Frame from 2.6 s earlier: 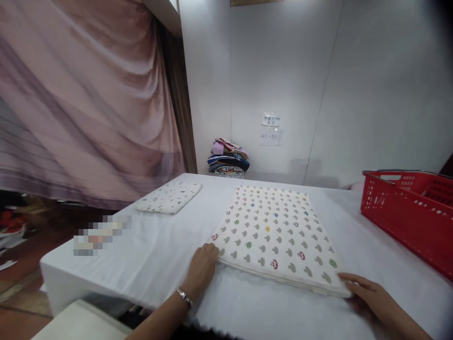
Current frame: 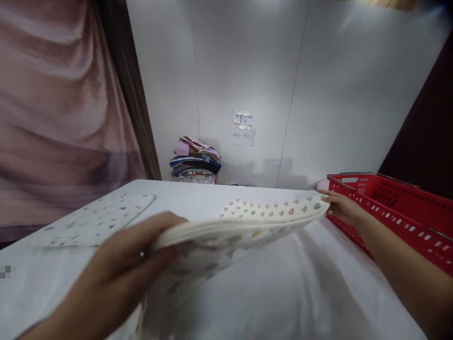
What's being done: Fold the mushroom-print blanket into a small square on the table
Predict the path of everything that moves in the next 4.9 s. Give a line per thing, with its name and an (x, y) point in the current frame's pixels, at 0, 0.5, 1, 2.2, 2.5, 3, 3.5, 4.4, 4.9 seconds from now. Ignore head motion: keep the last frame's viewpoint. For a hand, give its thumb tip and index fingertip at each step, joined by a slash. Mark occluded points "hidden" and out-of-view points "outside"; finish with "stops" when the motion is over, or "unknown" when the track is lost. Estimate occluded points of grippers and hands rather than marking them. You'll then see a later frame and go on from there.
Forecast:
mushroom-print blanket: (237, 241) (213, 245) (231, 158) (234, 247) (236, 248) (237, 245) (237, 243) stops
left hand: (179, 244)/(185, 233) (114, 157)/(140, 156) (171, 106)/(169, 105) (147, 297)/(161, 288) (179, 311)/(195, 304) (238, 310)/(240, 304) (238, 298)/(240, 295) (236, 308)/(237, 307) (236, 305)/(237, 305)
right hand: (321, 199)/(315, 191) (356, 182)/(352, 181) (322, 113)/(328, 107) (323, 313)/(325, 306) (324, 318)/(325, 310) (292, 321)/(284, 310) (292, 306)/(283, 300) (295, 316)/(283, 308) (333, 299)/(336, 311)

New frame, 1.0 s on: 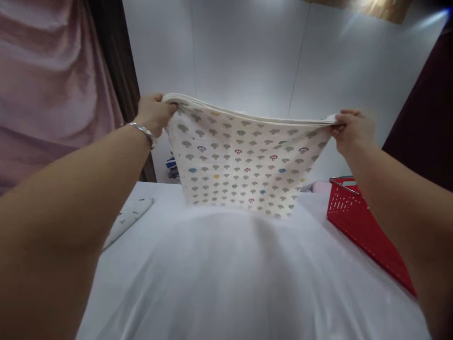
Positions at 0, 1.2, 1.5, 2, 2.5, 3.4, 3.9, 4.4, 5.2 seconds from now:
mushroom-print blanket: (242, 162) (245, 255) (247, 256) (248, 253) (248, 250) (248, 249) (244, 249) stops
left hand: (180, 107)/(178, 105) (154, 315)/(168, 303) (192, 329)/(208, 319) (253, 323)/(255, 316) (253, 310)/(254, 306) (252, 321)/(251, 319) (251, 318)/(251, 317) (250, 318)/(251, 316) (344, 327)/(338, 320)
right hand: (335, 120)/(343, 114) (338, 320)/(339, 312) (339, 325)/(337, 316) (309, 331)/(299, 319) (309, 316)/(298, 309) (312, 325)/(298, 317) (345, 305)/(349, 317) (339, 309)/(350, 323) (352, 329)/(346, 317)

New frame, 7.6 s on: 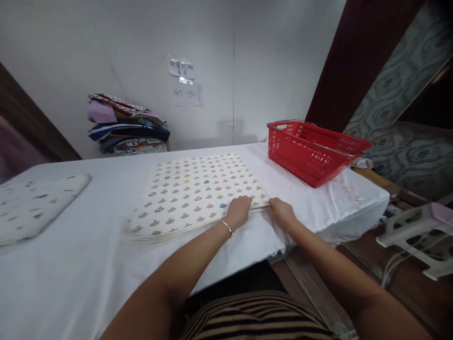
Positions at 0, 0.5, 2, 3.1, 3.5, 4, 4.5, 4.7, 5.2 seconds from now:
left hand: (244, 208)/(250, 205) (239, 210)/(241, 212) (233, 218)/(238, 218) (194, 232)/(197, 229) (202, 227)/(204, 227) (204, 225)/(205, 227) (205, 224)/(206, 224) (206, 225)/(205, 225) (201, 214)/(201, 217)
right hand: (270, 207)/(270, 208) (268, 208)/(266, 209) (270, 211)/(265, 210) (253, 216)/(246, 213) (237, 216)/(233, 219) (237, 215)/(234, 218) (237, 217)/(234, 218) (238, 215)/(235, 217) (238, 205)/(235, 207)

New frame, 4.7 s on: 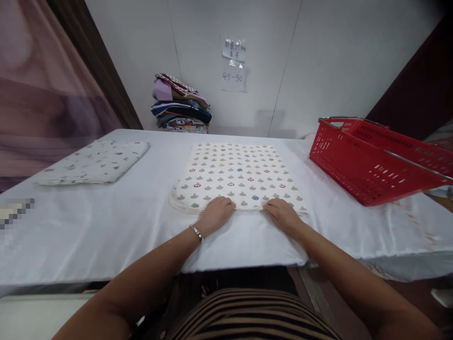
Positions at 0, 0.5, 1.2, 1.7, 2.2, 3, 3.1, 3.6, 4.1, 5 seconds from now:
left hand: (235, 210)/(234, 210) (232, 198)/(231, 200) (233, 210)/(233, 210) (227, 204)/(235, 204) (227, 210)/(234, 212) (240, 210)/(246, 210) (240, 210)/(246, 210) (240, 210)/(247, 209) (240, 210)/(247, 209) (244, 213)/(249, 213)
right hand: (267, 210)/(262, 211) (269, 200)/(264, 200) (267, 211)/(263, 210) (274, 204)/(266, 204) (272, 213)/(265, 213) (294, 214)/(284, 207) (305, 217)/(294, 206) (306, 212)/(303, 207) (309, 211)/(306, 209) (306, 213)/(300, 207)

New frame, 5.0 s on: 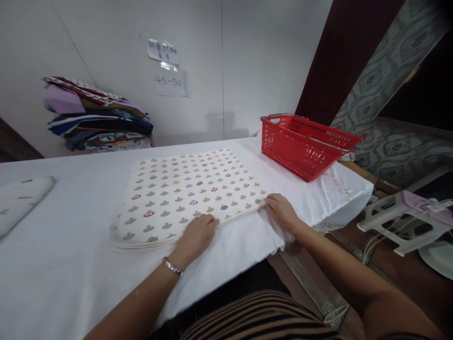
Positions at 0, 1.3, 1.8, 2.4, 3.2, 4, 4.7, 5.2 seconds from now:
left hand: (211, 228)/(218, 226) (209, 233)/(210, 231) (161, 253)/(166, 248) (170, 246)/(172, 244) (182, 242)/(182, 243) (179, 236)/(178, 241) (180, 240)/(181, 241) (175, 243)/(176, 248)
right hand: (268, 205)/(263, 202) (224, 243)/(214, 226) (223, 242)/(214, 227) (204, 234)/(201, 237) (204, 234)/(202, 236) (205, 225)/(202, 228) (205, 232)/(204, 234) (204, 232)/(205, 235)

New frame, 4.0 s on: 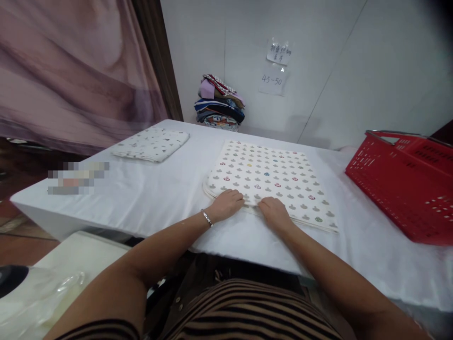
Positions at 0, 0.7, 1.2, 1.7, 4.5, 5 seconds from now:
right hand: (262, 207)/(258, 208) (260, 212)/(257, 214) (260, 212)/(258, 214) (260, 213)/(258, 215) (246, 153)/(249, 150) (236, 151)/(239, 147)

